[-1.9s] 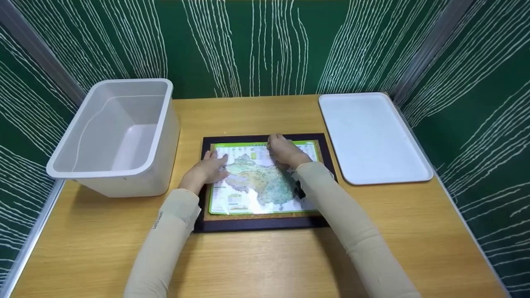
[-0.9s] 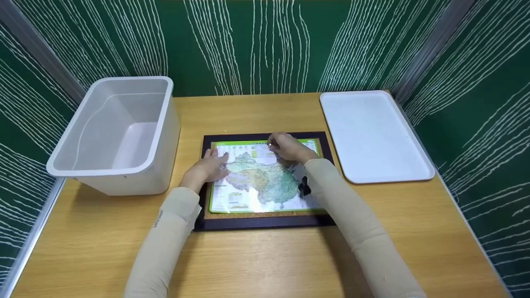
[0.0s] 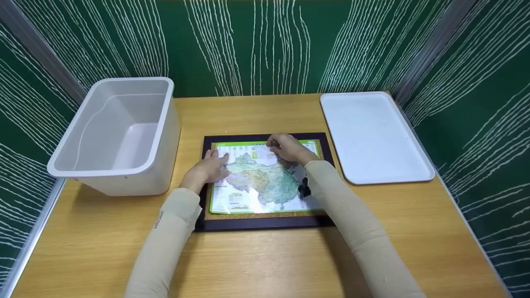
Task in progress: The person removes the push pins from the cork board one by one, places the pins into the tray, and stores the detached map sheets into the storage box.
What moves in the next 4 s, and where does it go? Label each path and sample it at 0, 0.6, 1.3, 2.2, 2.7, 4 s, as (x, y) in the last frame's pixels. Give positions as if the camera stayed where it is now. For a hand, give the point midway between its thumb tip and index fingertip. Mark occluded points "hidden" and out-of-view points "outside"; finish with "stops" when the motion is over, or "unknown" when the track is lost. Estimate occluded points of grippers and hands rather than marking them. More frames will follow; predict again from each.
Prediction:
small dark push pin: (270, 146) (270, 146) (271, 146) hidden hidden (299, 138)
right hand: (279, 146) (280, 147) (281, 147) (282, 148) (283, 148) (307, 128)

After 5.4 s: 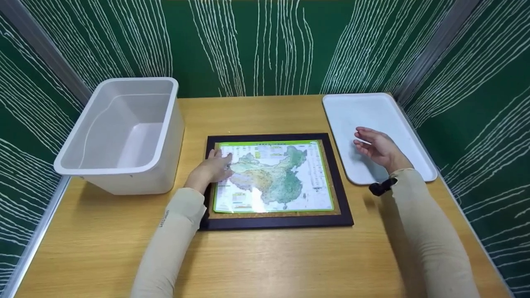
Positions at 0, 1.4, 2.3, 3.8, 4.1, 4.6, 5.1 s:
right hand: (368, 128) (370, 136) (368, 141) (369, 140) (363, 138) (352, 141) (345, 149)

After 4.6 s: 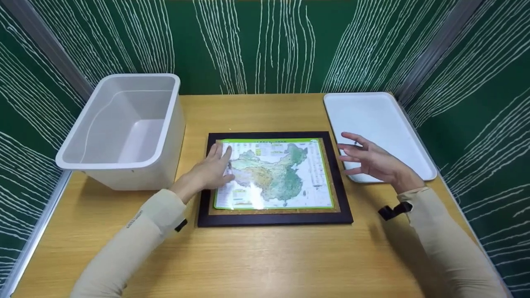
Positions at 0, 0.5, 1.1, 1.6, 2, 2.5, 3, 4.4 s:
right hand: (353, 140) (346, 147) (342, 151) (341, 152) (340, 153) (339, 154) (339, 155) (334, 161)

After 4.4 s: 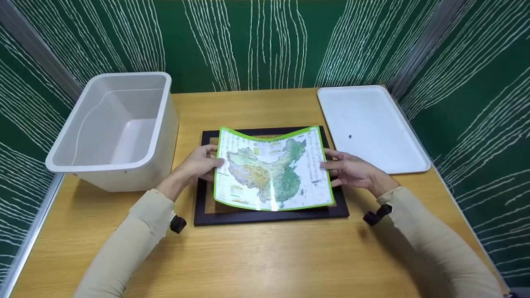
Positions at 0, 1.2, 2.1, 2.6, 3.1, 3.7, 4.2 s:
green-bordered map sheet: (271, 173) (266, 167) (257, 149) (238, 128) (205, 110) (179, 101) (170, 100)
left hand: (234, 153) (234, 146) (220, 123) (186, 97) (143, 79) (112, 85) (104, 90)
right hand: (329, 155) (323, 146) (318, 133) (310, 124) (287, 108) (263, 100) (252, 97)

